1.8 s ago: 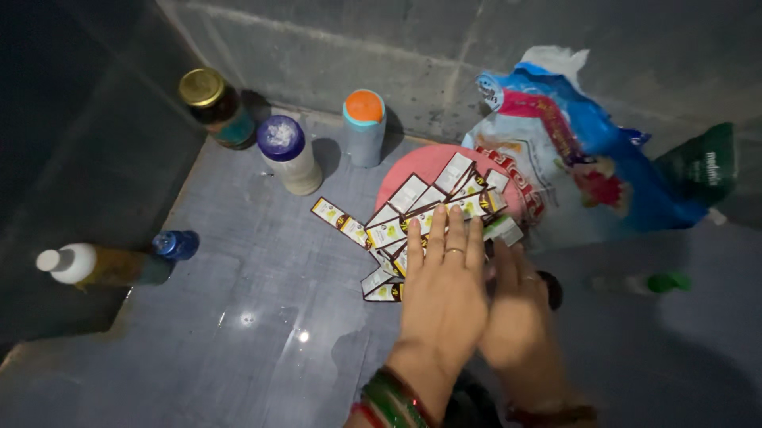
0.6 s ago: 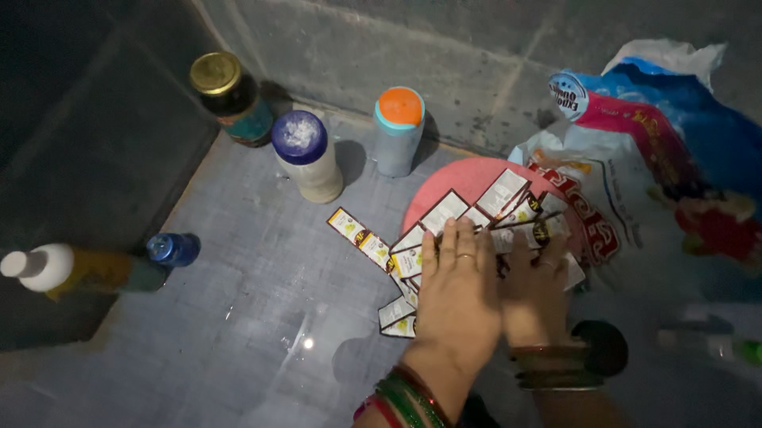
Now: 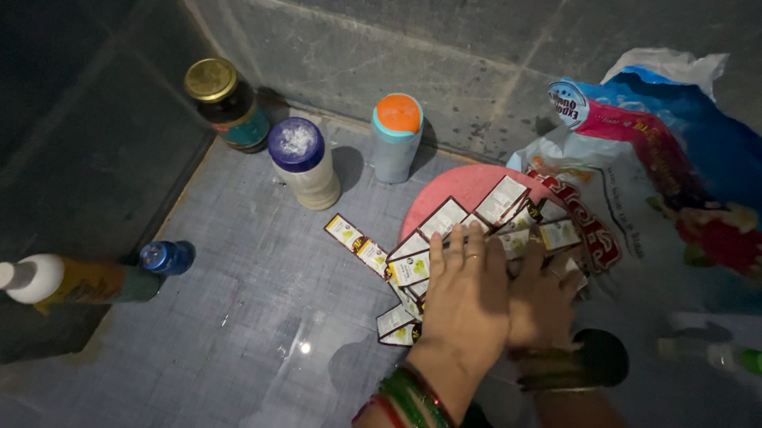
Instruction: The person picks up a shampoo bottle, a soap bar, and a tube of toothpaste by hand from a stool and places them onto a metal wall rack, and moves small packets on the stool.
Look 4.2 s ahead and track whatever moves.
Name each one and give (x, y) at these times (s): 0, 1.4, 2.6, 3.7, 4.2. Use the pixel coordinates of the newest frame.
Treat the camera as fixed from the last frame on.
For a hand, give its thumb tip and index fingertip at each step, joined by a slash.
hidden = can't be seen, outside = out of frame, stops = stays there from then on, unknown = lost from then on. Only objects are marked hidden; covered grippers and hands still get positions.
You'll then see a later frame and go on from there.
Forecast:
left hand: (499, 285)/(489, 238) (584, 229)/(572, 170) unknown
right hand: (494, 283)/(504, 241) (586, 239)/(615, 217) unknown

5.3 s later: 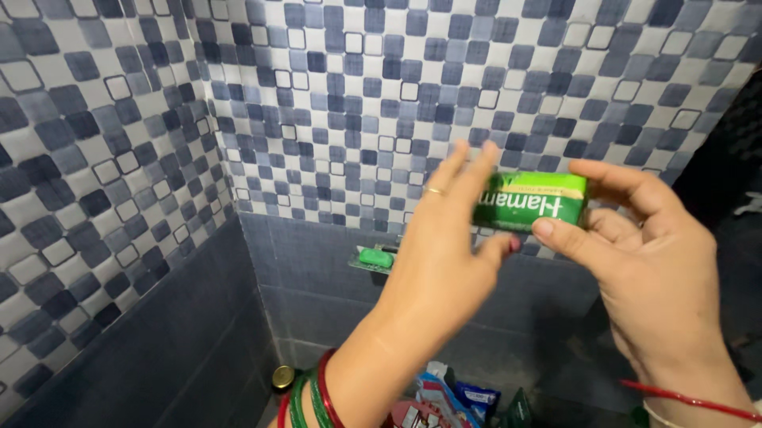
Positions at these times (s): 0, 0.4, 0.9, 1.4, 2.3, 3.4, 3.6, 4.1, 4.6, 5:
green Hamam soap bar: (527, 201) (520, 206) (515, 223) (526, 206) (516, 188) (501, 162) (491, 164) (445, 106) (430, 113) (414, 119)
left hand: (507, 240)/(489, 146) (519, 243)/(506, 206) (518, 235)/(476, 171) (551, 258)/(521, 176) (470, 178)/(448, 156) (488, 204)/(470, 78) (490, 195)/(489, 86) (439, 104)/(404, 49) (396, 112)/(366, 76) (375, 111)/(359, 92)
right hand: (546, 225)/(574, 168) (560, 219)/(568, 174) (533, 244)/(531, 214) (565, 203)/(539, 199) (568, 191)/(564, 177) (513, 144)/(529, 93) (493, 144)/(509, 85) (481, 143)/(487, 121) (479, 124)/(479, 113) (464, 125)/(471, 117)

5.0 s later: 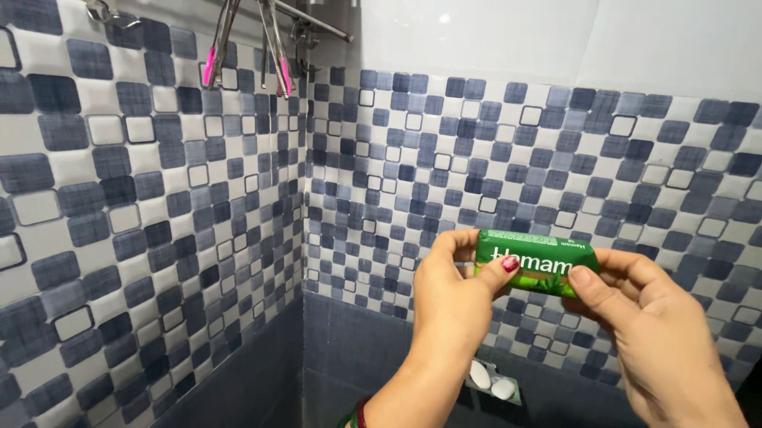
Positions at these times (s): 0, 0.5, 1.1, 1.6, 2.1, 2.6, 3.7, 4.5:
green Hamam soap bar: (536, 263) (535, 258) (519, 210) (507, 170) (496, 149) (437, 126) (366, 33) (368, 40)
left hand: (511, 258)/(491, 236) (501, 257)/(479, 236) (496, 215)/(468, 209) (490, 168)/(472, 158) (485, 154)/(474, 127) (435, 113)/(418, 100) (333, 29)/outside (348, 24)/(352, 2)
right hand: (583, 274)/(581, 262) (554, 274)/(569, 233) (532, 216)/(545, 182) (519, 183)/(532, 154) (490, 180)/(508, 125) (450, 154)/(445, 103) (366, 60)/(372, 19) (369, 65)/(369, 55)

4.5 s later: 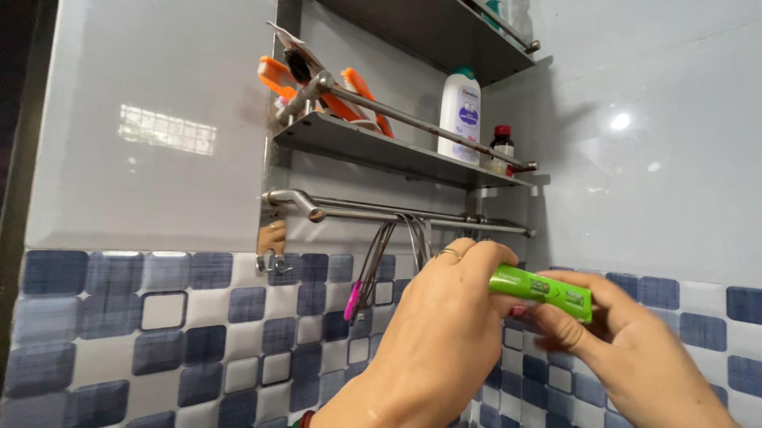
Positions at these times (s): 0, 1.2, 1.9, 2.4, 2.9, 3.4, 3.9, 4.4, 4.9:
green Hamam soap bar: (539, 292) (540, 237) (497, 145) (491, 152) (490, 124) (474, 115) (470, 120) (488, 124) (491, 121)
left hand: (502, 297)/(507, 266) (542, 245)/(504, 199) (443, 175)/(448, 167) (431, 170)/(440, 135) (434, 157)/(441, 123) (441, 161)/(452, 107) (438, 138)/(438, 106) (441, 160)/(444, 137) (444, 105)/(440, 106)
right hand: (545, 313)/(543, 289) (530, 251)/(534, 212) (508, 165)/(503, 142) (494, 168)/(500, 149) (500, 143)/(504, 118) (461, 138)/(466, 115) (458, 133)/(453, 111) (510, 137)/(493, 111) (502, 129)/(502, 110)

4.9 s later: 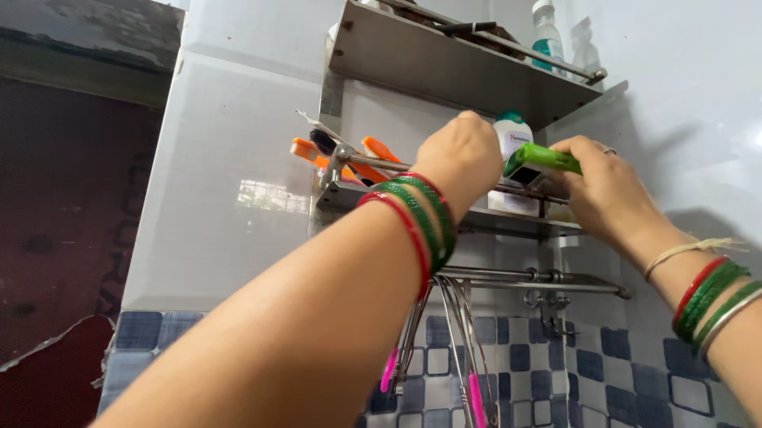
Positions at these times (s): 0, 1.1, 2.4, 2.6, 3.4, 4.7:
green Hamam soap bar: (542, 163) (532, 172) (549, 195) (545, 193) (462, 159) hidden
left hand: (485, 155)/(483, 156) (486, 165)/(482, 160) (508, 161)/(506, 160) (506, 165)/(508, 166) (439, 155)/(441, 151) (456, 173)/(440, 175)
right hand: (557, 170)/(554, 150) (531, 193)/(539, 171) (550, 206)/(549, 177) (543, 212)/(552, 182) (472, 161)/(463, 159) (476, 173)/(474, 167)

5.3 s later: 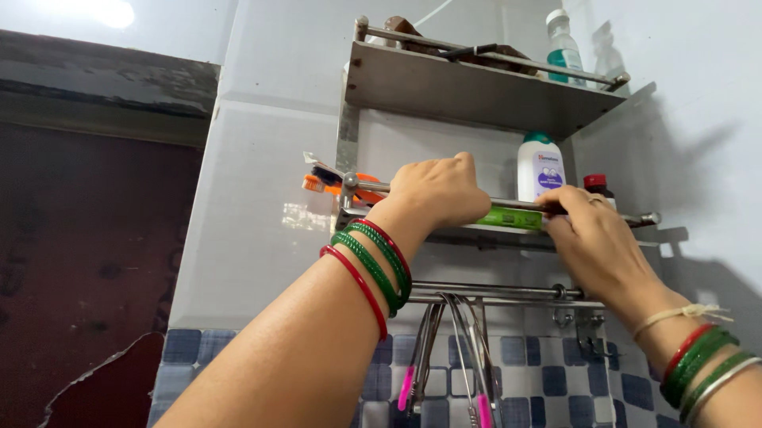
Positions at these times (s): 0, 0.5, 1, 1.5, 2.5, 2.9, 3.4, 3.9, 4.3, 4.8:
green Hamam soap bar: (510, 218) (513, 217) (516, 217) (525, 222) (522, 218) (517, 218) stops
left hand: (468, 194)/(461, 179) (488, 207)/(465, 208) (489, 208)/(468, 194) (500, 216)/(489, 202) (509, 249)/(493, 210) (505, 244)/(488, 192) (489, 258)/(489, 178) (507, 257)/(499, 196) (411, 172)/(409, 158) (357, 171)/(345, 169)
right hand: (556, 222)/(545, 204) (552, 213)/(536, 204) (559, 210)/(548, 201) (555, 217)/(542, 207) (538, 213)/(543, 202) (529, 216)/(538, 201) (537, 223)/(542, 201) (537, 215)/(536, 200) (532, 202)/(533, 203) (442, 180)/(447, 204)

